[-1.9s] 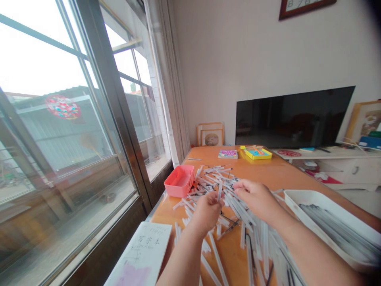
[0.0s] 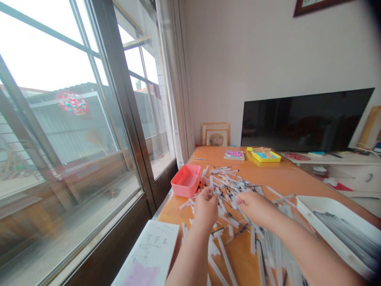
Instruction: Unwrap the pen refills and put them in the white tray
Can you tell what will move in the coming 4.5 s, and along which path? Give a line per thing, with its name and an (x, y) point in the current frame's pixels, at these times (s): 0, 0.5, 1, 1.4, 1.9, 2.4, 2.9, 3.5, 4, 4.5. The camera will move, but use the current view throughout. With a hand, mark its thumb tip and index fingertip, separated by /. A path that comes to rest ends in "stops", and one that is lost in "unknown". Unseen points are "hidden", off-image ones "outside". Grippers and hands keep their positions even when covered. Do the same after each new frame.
translucent pen barrel: (212, 188) (211, 187) (212, 187) (221, 191) (235, 205) (236, 205) (237, 205) (240, 204) (245, 203) (245, 204)
thin black pen refill: hidden hidden (223, 199) (231, 189) (244, 191) (243, 193) (244, 194) (245, 198) hidden hidden
left hand: (220, 195)/(218, 192) (217, 196)/(218, 191) (218, 196)/(219, 191) (227, 201)/(228, 196) (237, 213)/(238, 216) (237, 213)/(241, 215) (239, 214)/(243, 217) (238, 214)/(244, 215) (241, 215)/(245, 221) (243, 215)/(248, 220)
right hand: (243, 206)/(240, 207) (232, 210)/(231, 212) (232, 215)/(231, 216) (238, 198)/(234, 199) (253, 187)/(250, 186) (249, 191)/(246, 190) (250, 191)/(245, 192) (251, 194)/(249, 198) (254, 187)/(258, 201) (252, 189)/(260, 203)

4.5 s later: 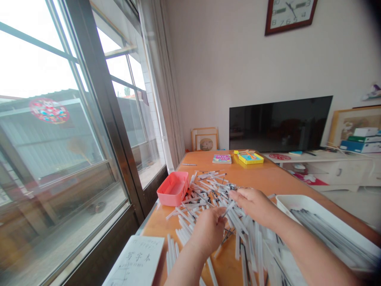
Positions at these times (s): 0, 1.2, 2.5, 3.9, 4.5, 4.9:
translucent pen barrel: (227, 210) (227, 208) (230, 207) (188, 189) (178, 188) (178, 187)
left hand: (225, 221)/(230, 225) (227, 221)/(230, 225) (234, 216)/(233, 228) (193, 190)/(194, 193) (184, 189)/(186, 192) (184, 189)/(188, 192)
right hand: (233, 194)/(241, 207) (232, 196)/(237, 205) (233, 192)/(231, 198) (223, 205)/(219, 205) (202, 230)/(201, 228) (203, 228)/(203, 226)

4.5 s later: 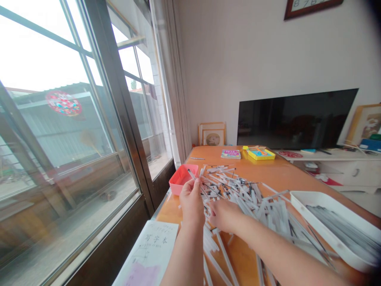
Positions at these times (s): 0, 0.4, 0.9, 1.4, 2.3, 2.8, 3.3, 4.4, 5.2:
translucent pen barrel: (194, 177) (194, 177) (207, 180) (217, 183) (226, 188) (225, 187) (242, 195) (345, 218) hidden
small clear pen cap: hidden (212, 208) (233, 205) (235, 202) (239, 200) (238, 198) (245, 198) hidden hidden
left hand: (201, 179)/(201, 182) (201, 179)/(203, 182) (213, 180)/(215, 184) (221, 183)/(221, 187) (228, 185)/(226, 192) (227, 185)/(226, 192) (241, 190)/(240, 195) (237, 189)/(233, 193) (222, 188)/(219, 190)
right hand: (215, 218)/(214, 217) (216, 217)/(216, 215) (236, 210)/(235, 212) (238, 207)/(235, 207) (244, 203)/(240, 206) (244, 202)/(239, 205) (250, 200)/(247, 205) (352, 224)/(363, 236) (343, 223)/(347, 224)

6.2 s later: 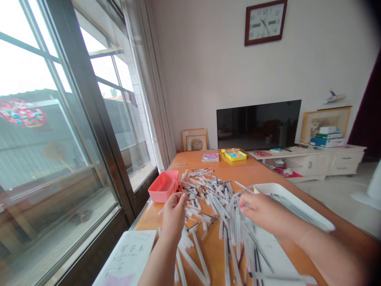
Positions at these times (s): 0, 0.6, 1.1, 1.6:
frosted white pen: (275, 277) (275, 277) (259, 234) (249, 197)
right hand: (246, 209)/(246, 213) (292, 279)/(285, 273) (275, 244)/(279, 248) (252, 208)/(248, 202)

